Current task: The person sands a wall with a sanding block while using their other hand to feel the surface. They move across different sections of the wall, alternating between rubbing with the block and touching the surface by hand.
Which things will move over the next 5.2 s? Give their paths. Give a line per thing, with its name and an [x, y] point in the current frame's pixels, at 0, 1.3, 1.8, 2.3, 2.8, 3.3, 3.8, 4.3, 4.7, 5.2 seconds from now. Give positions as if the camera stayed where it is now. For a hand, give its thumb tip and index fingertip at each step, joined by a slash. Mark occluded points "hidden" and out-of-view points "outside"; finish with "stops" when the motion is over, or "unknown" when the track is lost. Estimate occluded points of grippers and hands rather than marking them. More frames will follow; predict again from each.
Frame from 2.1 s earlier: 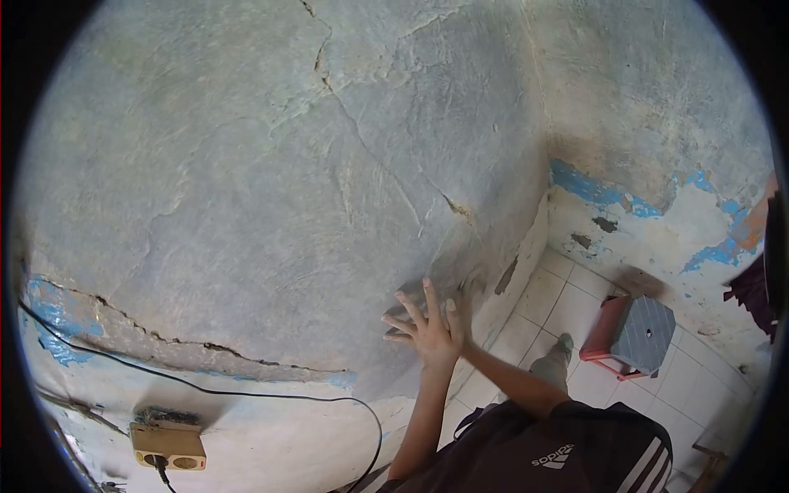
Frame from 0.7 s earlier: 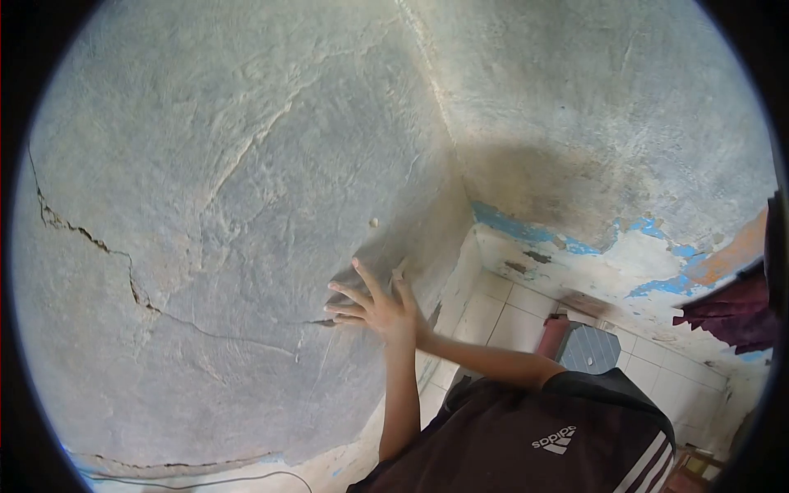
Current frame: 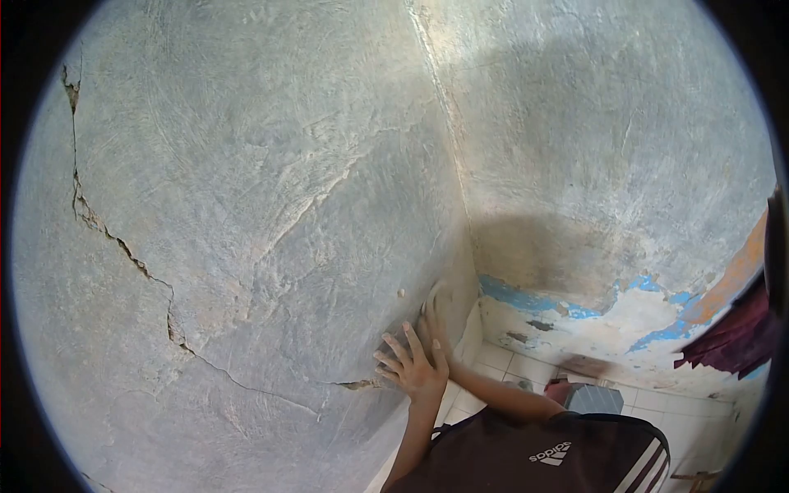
folded dusty sandpaper pad: [436, 303] [444, 238] [440, 220] [438, 187] [428, 201] [414, 193] [394, 227] [381, 250] [383, 323] [381, 337]
right hand: [419, 314]/[422, 294] [438, 272]/[432, 241] [433, 250]/[423, 225] [431, 227]/[423, 195] [426, 246]/[418, 205] [414, 245]/[406, 203] [386, 282]/[378, 239] [369, 300]/[363, 259] [372, 363]/[361, 332] [372, 374]/[356, 351]

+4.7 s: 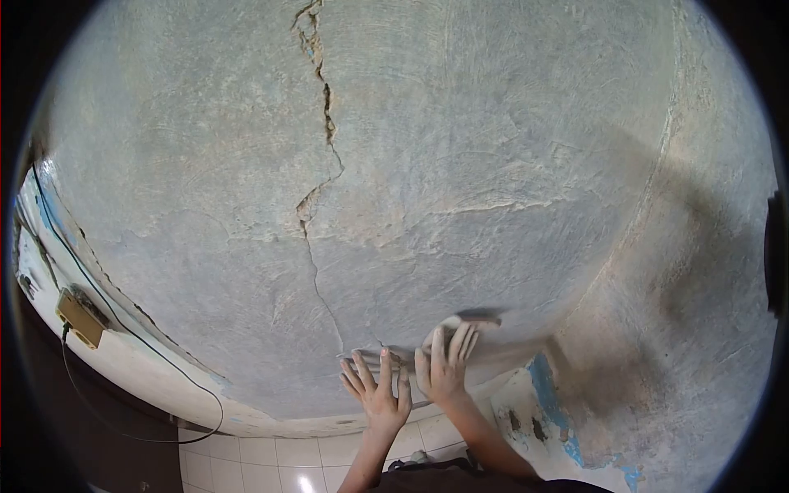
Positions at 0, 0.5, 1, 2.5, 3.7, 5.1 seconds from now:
folded dusty sandpaper pad: [459, 332] [446, 339] [449, 341] [333, 356] [334, 369] [310, 308]
left hand: [403, 377]/[383, 350] [407, 379]/[387, 351] [408, 382]/[389, 353] [277, 401]/[251, 374] [297, 391]/[269, 370] [292, 395]/[273, 373]
right hand: [420, 352]/[436, 323] [411, 360]/[419, 333] [420, 364]/[428, 332] [302, 382]/[306, 348] [304, 377]/[310, 351] [275, 352]/[280, 311]

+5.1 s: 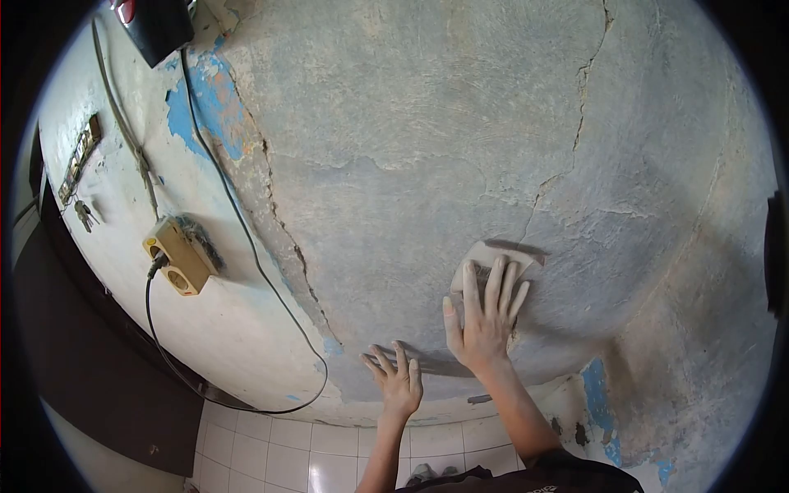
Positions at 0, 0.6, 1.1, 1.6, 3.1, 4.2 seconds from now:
folded dusty sandpaper pad: [496, 270] [489, 301] [409, 304] [397, 311] [410, 391] [470, 381]
right hand: [449, 309]/[464, 271] [450, 333]/[464, 297] [358, 334]/[384, 300] [353, 334]/[373, 308] [393, 377]/[416, 381] [442, 363]/[467, 366]

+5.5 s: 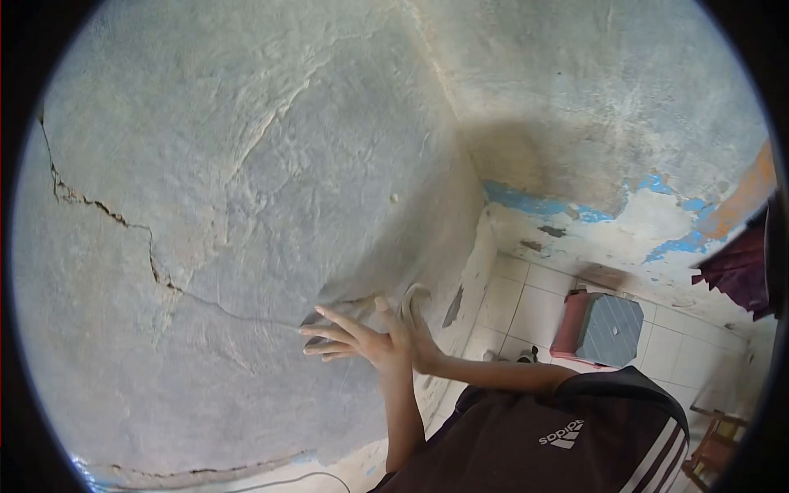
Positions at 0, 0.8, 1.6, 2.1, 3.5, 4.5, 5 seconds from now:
folded dusty sandpaper pad: [417, 306] [435, 182] [432, 126] [417, 104] [334, 103] [252, 295] [243, 304]
left hand: [383, 302]/[318, 309] [397, 261]/[339, 257] [403, 190]/[353, 196] [404, 200]/[364, 200] [347, 283]/[307, 281] [329, 390]/[295, 391] [339, 391]/[306, 395]
right hand: [394, 326]/[403, 295] [420, 206]/[429, 182] [426, 157]/[424, 123] [410, 138]/[403, 101] [339, 171]/[325, 120] [284, 355]/[251, 314] [284, 361]/[246, 324]

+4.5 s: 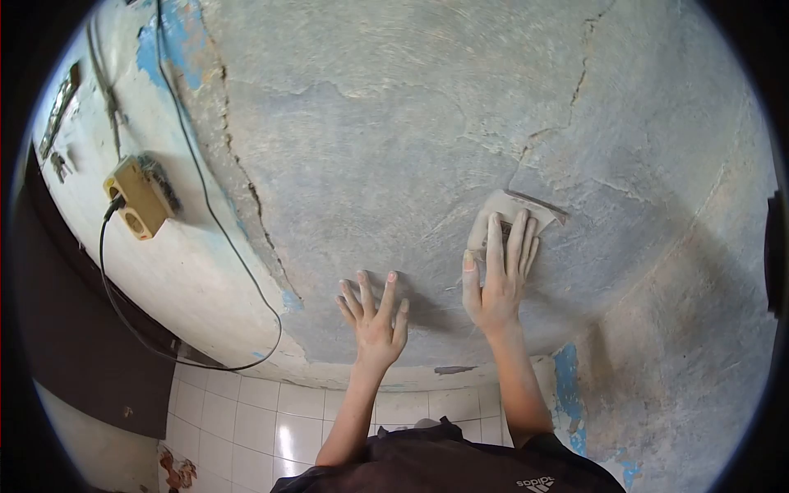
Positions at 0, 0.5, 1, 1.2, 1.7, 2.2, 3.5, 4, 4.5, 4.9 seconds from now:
folded dusty sandpaper pad: [513, 222] [508, 217] [478, 234] [434, 286] [343, 272] [368, 308] [328, 360] [331, 360] [346, 357] [354, 362]
right hand: [462, 264]/[490, 223] [457, 266]/[483, 221] [433, 284]/[460, 237] [405, 314]/[430, 275] [313, 295]/[337, 265] [328, 311]/[352, 300] [336, 345]/[353, 346] [323, 348]/[342, 349] [336, 344]/[355, 345] [348, 349]/[368, 352]

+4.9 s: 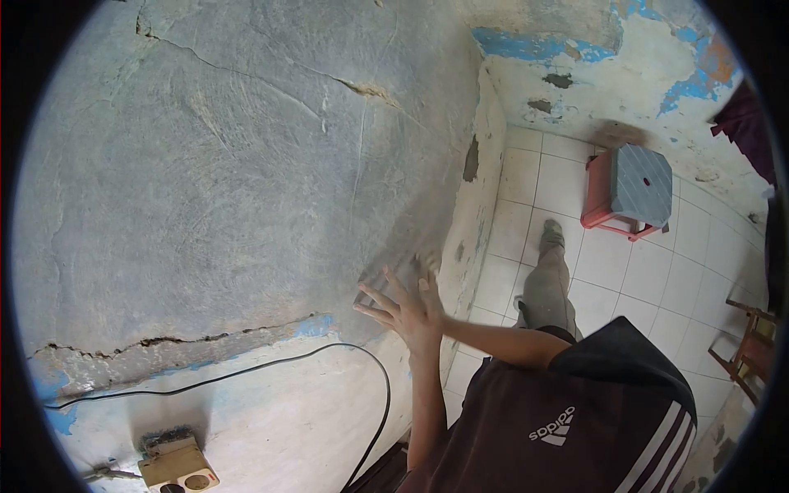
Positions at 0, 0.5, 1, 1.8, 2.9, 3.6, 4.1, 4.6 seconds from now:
folded dusty sandpaper pad: [427, 269] [434, 234] [445, 171] [462, 95] [462, 46] outside outside outside
left hand: [424, 285]/[388, 270] [425, 253]/[386, 238] [427, 180]/[388, 165] [460, 108]/[433, 91] [470, 65]/[448, 43] outside outside unknown
right hand: [409, 272]/[419, 251] [414, 253]/[419, 226] [424, 185]/[430, 166] [443, 112]/[446, 103] [437, 70]/[442, 51] [420, 3]/outside outside outside

